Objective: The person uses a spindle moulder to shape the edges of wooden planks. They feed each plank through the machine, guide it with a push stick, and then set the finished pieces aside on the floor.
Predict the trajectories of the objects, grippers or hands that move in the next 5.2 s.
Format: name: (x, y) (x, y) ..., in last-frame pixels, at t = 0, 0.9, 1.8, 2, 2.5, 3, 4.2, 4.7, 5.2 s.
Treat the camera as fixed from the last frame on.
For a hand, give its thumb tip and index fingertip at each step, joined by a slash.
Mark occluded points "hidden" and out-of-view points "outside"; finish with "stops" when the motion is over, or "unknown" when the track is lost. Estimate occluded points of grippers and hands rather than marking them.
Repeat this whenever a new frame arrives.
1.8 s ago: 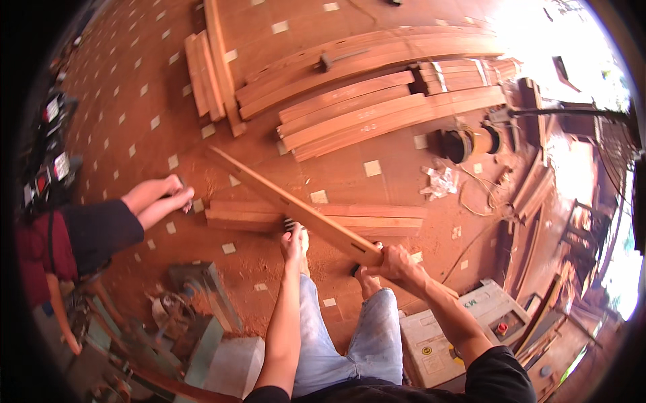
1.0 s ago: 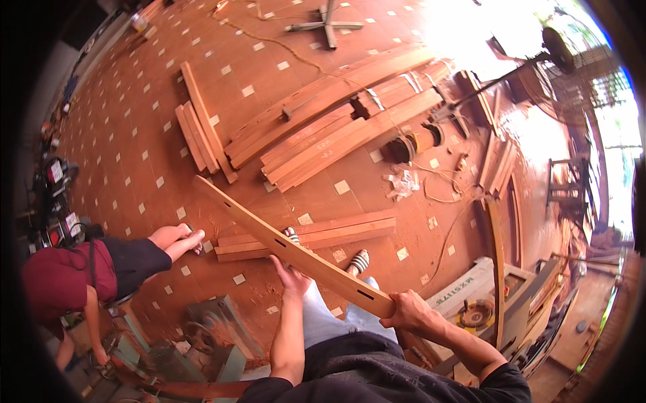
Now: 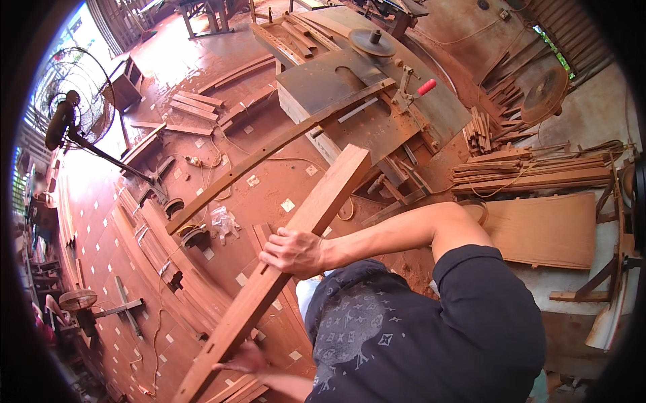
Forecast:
long wooden plank with mortise slots: (264, 285) (271, 246) (290, 236) (295, 222) (259, 170) (274, 115) (298, 130) (299, 132) (295, 139)
toggle clamp with red handle: (409, 93) (409, 93) (409, 93) (409, 93) (409, 93) (409, 93) (401, 99) (397, 106) (385, 121)
left hand: (217, 368)/(217, 338) (233, 321)/(222, 292) (249, 335)/(242, 312) (247, 320)/(239, 295) (207, 256)/(206, 228) (213, 169)/(216, 150) (258, 156)/(255, 140) (260, 156)/(258, 140) (256, 161)/(253, 146)
right hand: (279, 264)/(269, 254) (356, 112)/(353, 94) (375, 100)/(368, 102) (384, 99)/(377, 99) (400, 74)/(389, 78) (427, 65)/(429, 68) (422, 107)/(426, 106) (418, 117)/(423, 110) (411, 130)/(409, 131)

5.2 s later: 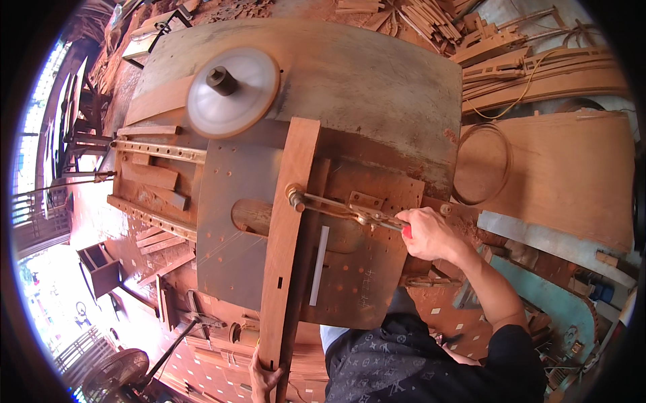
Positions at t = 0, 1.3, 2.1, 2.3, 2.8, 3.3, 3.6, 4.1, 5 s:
long wooden plank with mortise slots: (279, 287) (274, 300) (279, 312) (262, 317) (246, 315) (239, 308) (240, 308) (238, 307) (236, 302)
toggle clamp with red handle: (357, 214) (361, 197) (351, 178) (321, 173) (298, 171) (294, 171) (295, 171) (288, 175) (290, 183)
metal sliding table with wooden fence: (310, 235) (308, 246) (307, 239) (294, 235) (275, 226) (270, 222) (270, 220) (268, 223) (263, 229)
left hand: (284, 366)/(263, 344) (310, 254)/(267, 249) (315, 246)/(271, 244) (300, 255)/(243, 253) (273, 271)/(223, 271) (269, 266)/(219, 271) (269, 267)/(218, 271) (266, 270)/(217, 273) (263, 271)/(215, 271)
right hand: (407, 234)/(402, 218) (405, 222)/(403, 218) (398, 205)/(404, 206) (379, 205)/(382, 202) (353, 199)/(358, 194) (347, 199)/(353, 192) (343, 200)/(351, 194) (336, 202)/(343, 197) (337, 208)/(345, 205)

